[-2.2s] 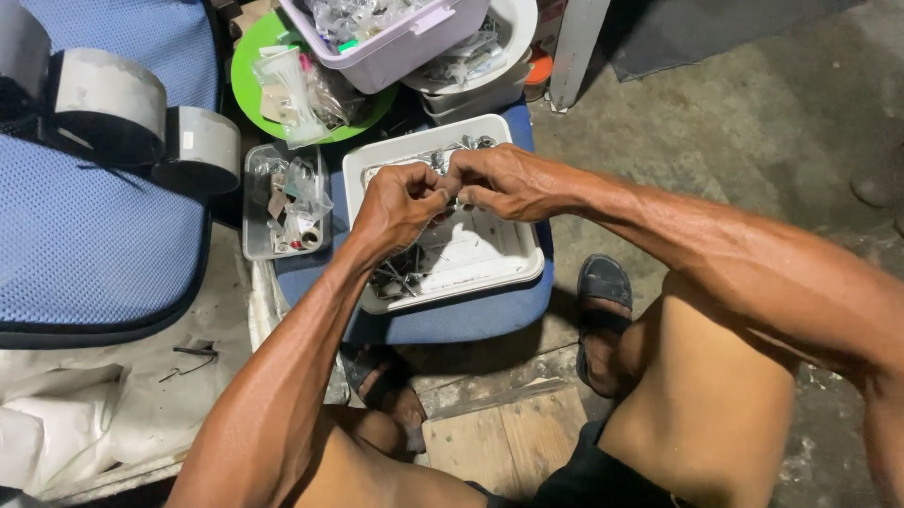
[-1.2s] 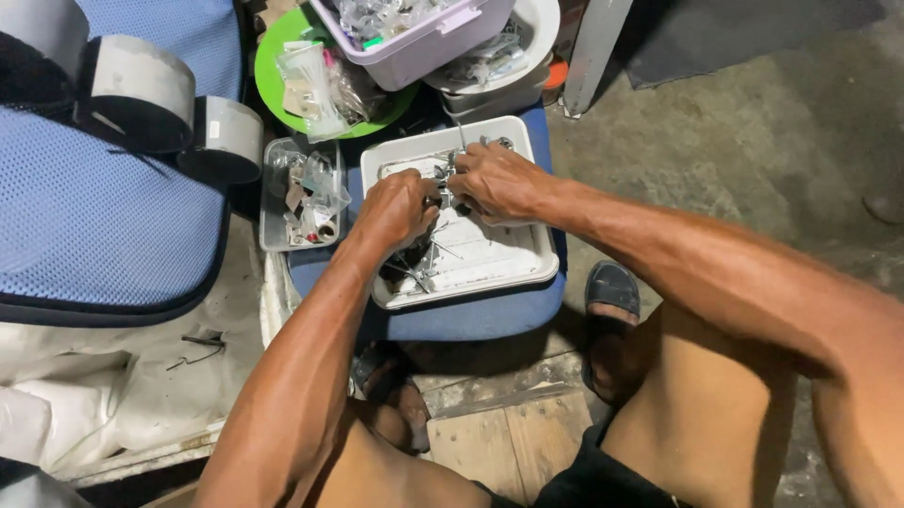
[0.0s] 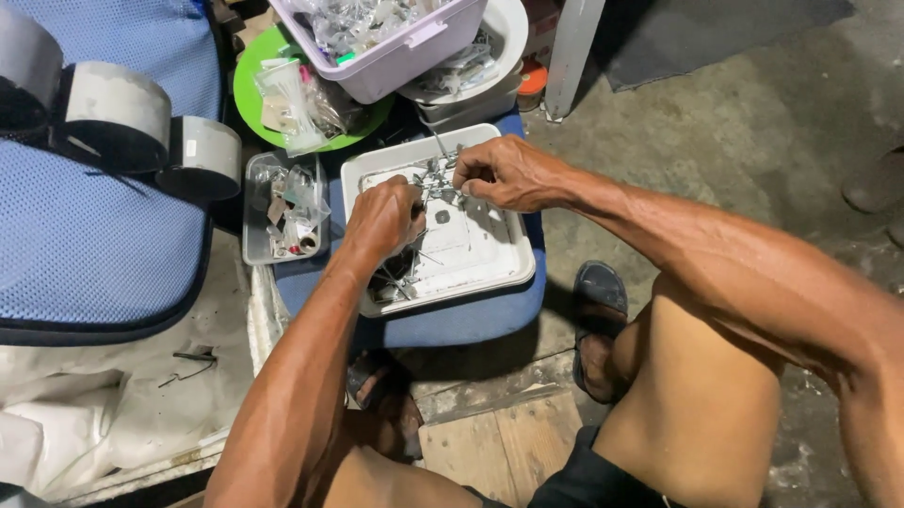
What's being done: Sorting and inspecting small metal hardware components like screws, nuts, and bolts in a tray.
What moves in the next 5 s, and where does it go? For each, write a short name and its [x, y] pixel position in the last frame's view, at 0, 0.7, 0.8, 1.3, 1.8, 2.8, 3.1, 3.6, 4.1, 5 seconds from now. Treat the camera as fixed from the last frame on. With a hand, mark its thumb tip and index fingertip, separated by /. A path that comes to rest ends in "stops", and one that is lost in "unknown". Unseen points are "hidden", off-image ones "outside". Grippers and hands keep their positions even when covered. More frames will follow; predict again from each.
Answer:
silver roofing nail: [460, 192] [445, 201] [444, 204] [431, 197] [434, 189] hidden hidden hidden hidden hidden
left hand: [419, 217]/[415, 215] [410, 204]/[412, 211] [410, 206]/[414, 215] [422, 197]/[423, 208] [432, 193]/[441, 198] [441, 225]/[443, 220] [432, 197]/[435, 197] [433, 195]/[438, 195] [426, 192]/[432, 193] [418, 187]/[423, 186]
right hand: [465, 185]/[460, 189] [445, 197]/[441, 202] [444, 200]/[438, 205] [435, 193]/[433, 194] [443, 197]/[445, 198] [468, 202]/[462, 203] [463, 199]/[460, 196] [466, 204]/[463, 208] [457, 203]/[456, 209] [449, 202]/[452, 211]

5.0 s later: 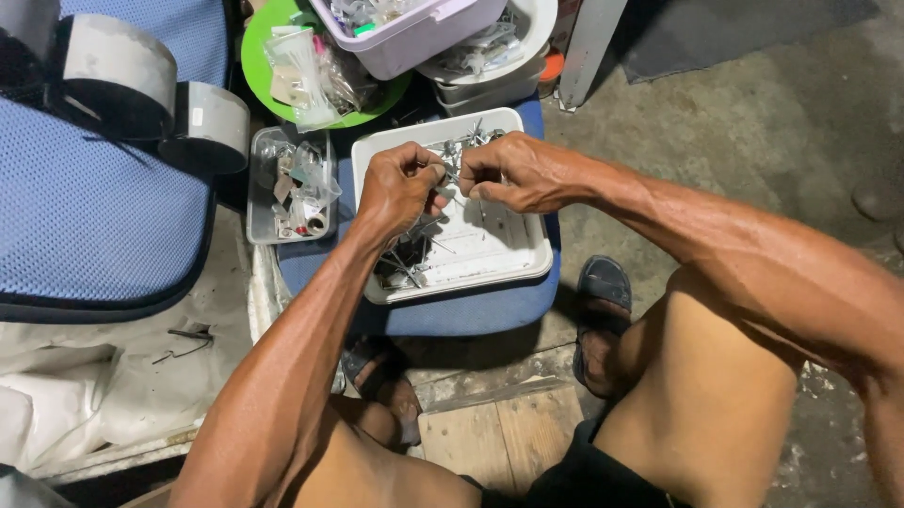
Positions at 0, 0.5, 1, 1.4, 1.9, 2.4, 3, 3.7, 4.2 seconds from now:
silver roofing nail: [473, 198] [472, 182] [462, 171] [477, 145] hidden hidden hidden hidden hidden
silver roofing nail: hidden hidden hidden hidden hidden [471, 171] [448, 171] [435, 160] [469, 156]
left hand: [439, 169]/[444, 168] [443, 167]/[451, 166] [448, 160]/[457, 158] [398, 178]/[408, 176] [418, 192]/[421, 188] [428, 203]/[425, 209] [417, 198]/[425, 199] [423, 164]/[427, 167] [404, 180]/[410, 177]
right hand: [471, 187]/[474, 196] [468, 177]/[469, 178] [467, 171]/[463, 163] [477, 150]/[481, 139] [462, 253]/[462, 236] [477, 182]/[476, 181] [450, 178]/[445, 175] [438, 160]/[408, 142] [476, 170]/[469, 157]

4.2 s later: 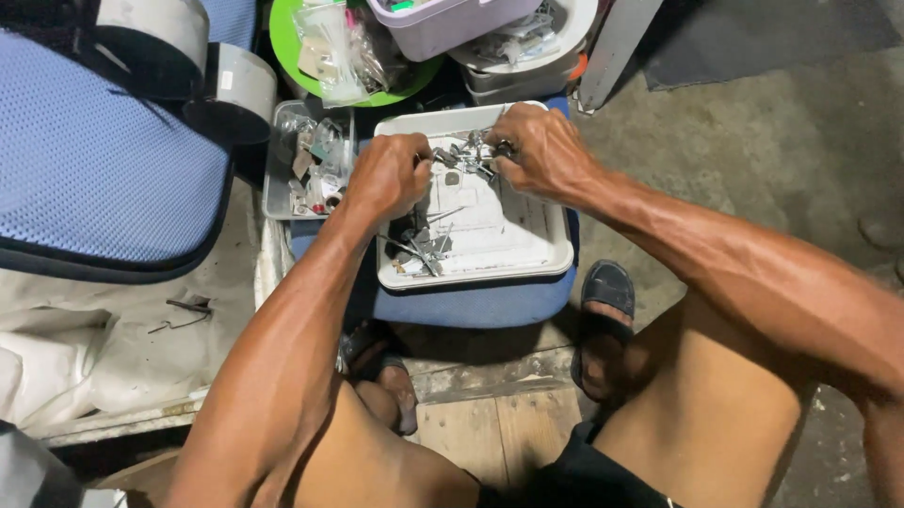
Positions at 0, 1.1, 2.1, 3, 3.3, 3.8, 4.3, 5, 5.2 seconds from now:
silver roofing nail: hidden hidden [497, 133] [470, 151] [485, 150] hidden hidden hidden hidden
silver roofing nail: hidden hidden hidden hidden hidden hidden [458, 135] [517, 118] [511, 127]
left hand: [426, 167]/[432, 165] [454, 181]/[446, 171] [474, 168]/[476, 161] [463, 147]/[467, 139] [472, 186]/[467, 181] [442, 237]/[442, 236] [444, 137]/[449, 136] [417, 158]/[423, 158] [423, 149]/[420, 153]
right hand: [499, 162]/[494, 149] [478, 216]/[475, 212] [504, 141]/[484, 126] [476, 146]/[456, 130] [496, 150]/[486, 145] [499, 157]/[497, 149] [464, 146]/[457, 126] [522, 124]/[507, 115] [512, 131]/[496, 121]

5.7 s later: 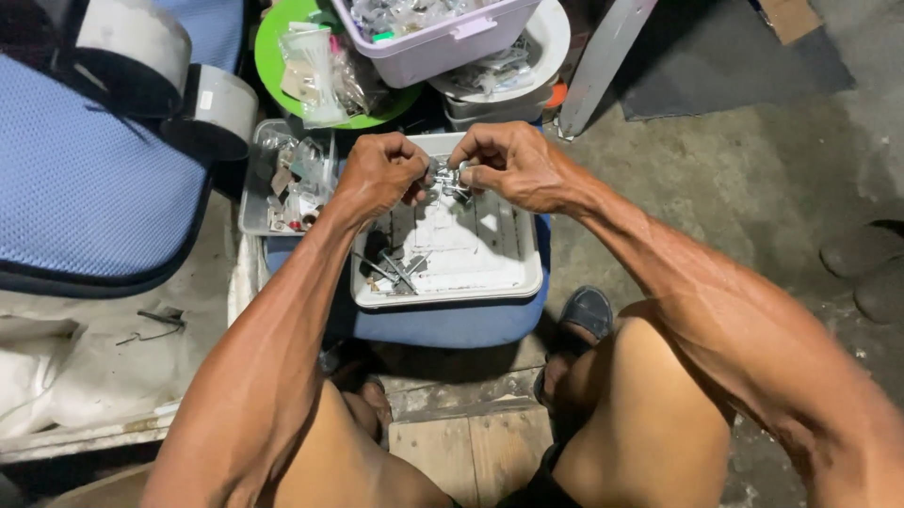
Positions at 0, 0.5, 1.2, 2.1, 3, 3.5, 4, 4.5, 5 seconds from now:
silver roofing nail: [463, 172] [459, 182] [467, 182] [463, 177] [437, 177] hidden hidden hidden hidden
left hand: [421, 163]/[428, 165] [425, 171]/[428, 175] [433, 170]/[434, 174] [448, 171]/[442, 185] [430, 179]/[429, 184] [413, 275]/[413, 261] [416, 225]/[422, 224] [424, 213]/[427, 204] [429, 213]/[436, 206]
right hand: [465, 174]/[451, 166] [458, 182]/[448, 176] [469, 186]/[459, 182] [472, 179]/[474, 177] [445, 174]/[445, 175] [486, 187]/[486, 187] [483, 199]/[477, 197] [473, 215]/[461, 215] [473, 209]/[462, 210]

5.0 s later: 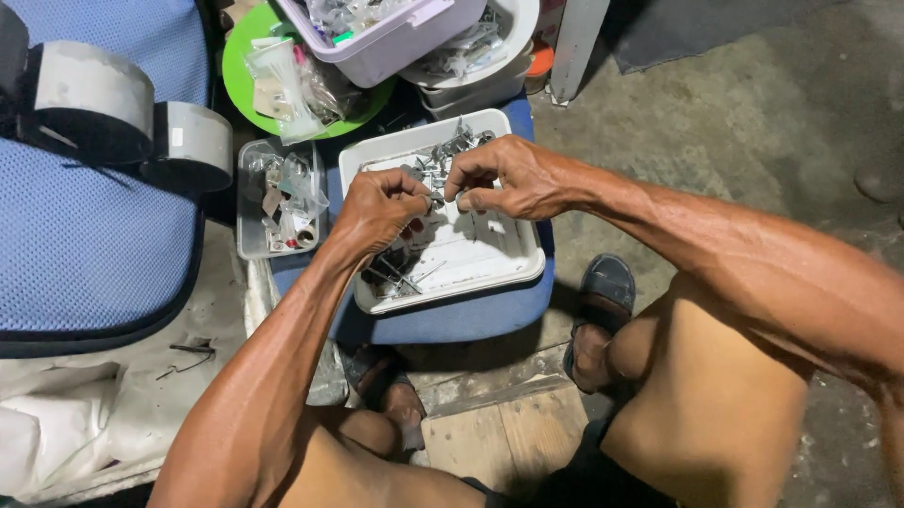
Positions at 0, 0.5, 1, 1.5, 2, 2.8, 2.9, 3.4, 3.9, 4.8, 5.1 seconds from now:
silver roofing nail: [462, 200] [464, 198] [455, 192] [449, 181] hidden hidden hidden hidden hidden hidden hidden
silver roofing nail: hidden hidden hidden hidden hidden [468, 169] [465, 154] [439, 146] [422, 167] hidden hidden
left hand: [420, 207]/[426, 199] [421, 199]/[422, 191] [413, 194]/[418, 188] [427, 196]/[428, 185] [403, 227]/[404, 226] [411, 171]/[414, 169] [409, 163]/[408, 166] [421, 175]/[417, 179] [424, 164]/[419, 168] [410, 262]/[405, 259] [398, 250]/[393, 250]
right hand: [461, 197]/[449, 200] [464, 195]/[450, 198] [456, 194]/[444, 191] [458, 183]/[454, 183] [435, 274]/[428, 275] [475, 173]/[458, 169] [468, 159]/[460, 151] [438, 149]/[435, 141] [440, 156]/[428, 159] [447, 185]/[439, 182] [433, 187]/[427, 184]

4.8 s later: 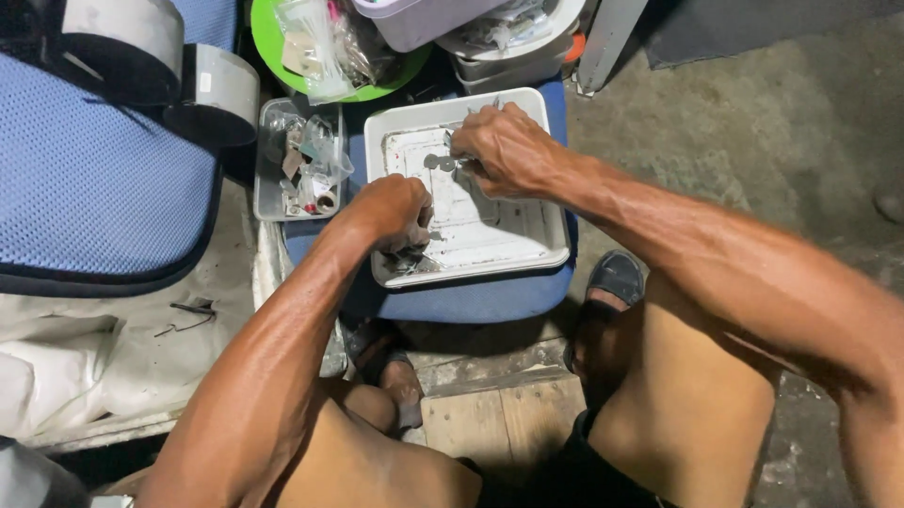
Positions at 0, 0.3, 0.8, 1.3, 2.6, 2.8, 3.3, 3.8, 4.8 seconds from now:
silver roofing nail: hidden hidden hidden hidden [496, 155] [488, 162] [490, 155] [482, 154] [494, 130]
gray round washer: hidden hidden hidden hidden hidden [450, 183] [461, 166] [452, 167] hidden
left hand: [426, 243]/[422, 239] [416, 230]/[411, 228] [415, 165]/[419, 163] [407, 179]/[408, 178] [430, 201]/[440, 193] [440, 191]/[440, 185] [452, 166]/[452, 161] [450, 158]/[444, 157] [414, 160]/[423, 160]
right hand: [473, 166]/[466, 163] [457, 167]/[452, 164] [428, 162]/[442, 170] [464, 162]/[463, 166] [498, 149]/[498, 157] [490, 158]/[485, 156] [495, 153]/[488, 154] [485, 152]/[480, 153] [509, 131]/[502, 126]

